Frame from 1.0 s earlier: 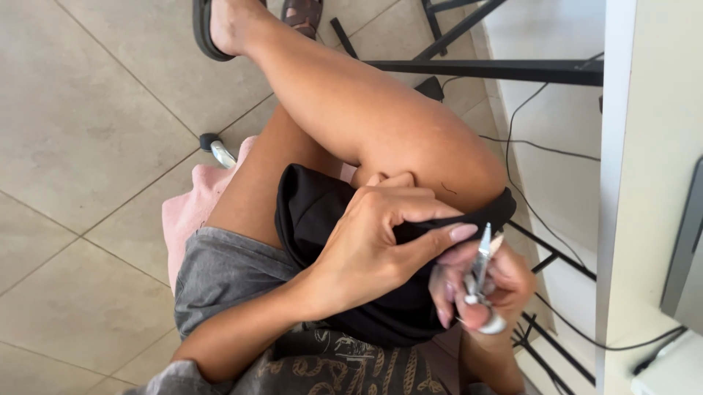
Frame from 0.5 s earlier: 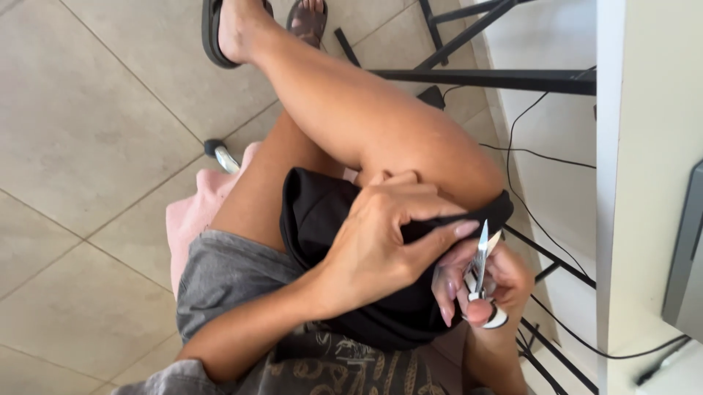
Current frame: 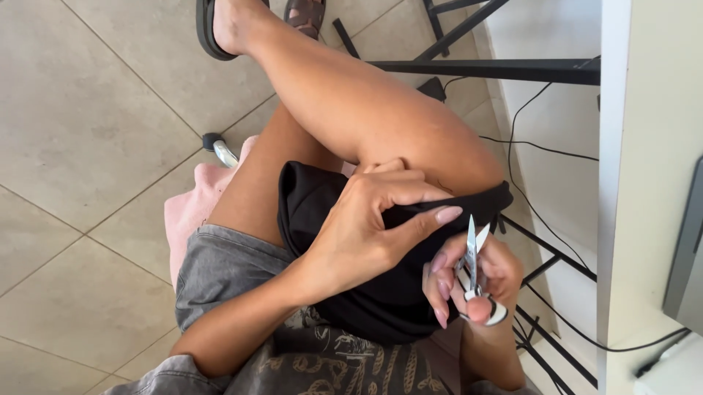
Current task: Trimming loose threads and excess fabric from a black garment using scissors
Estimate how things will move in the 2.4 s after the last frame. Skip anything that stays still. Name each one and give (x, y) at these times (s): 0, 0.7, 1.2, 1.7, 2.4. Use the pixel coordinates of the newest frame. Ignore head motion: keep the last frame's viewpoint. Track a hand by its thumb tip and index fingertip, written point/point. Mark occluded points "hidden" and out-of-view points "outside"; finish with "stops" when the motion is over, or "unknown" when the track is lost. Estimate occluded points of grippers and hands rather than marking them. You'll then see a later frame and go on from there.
left hand: (457, 213)/(458, 222) (449, 216)/(462, 222) (450, 217)/(461, 225) (454, 219)/(451, 239) (456, 221)/(451, 239)
right hand: (470, 312)/(440, 268) (476, 317)/(435, 273) (474, 312)/(434, 271) (463, 324)/(427, 274) (468, 323)/(430, 275)

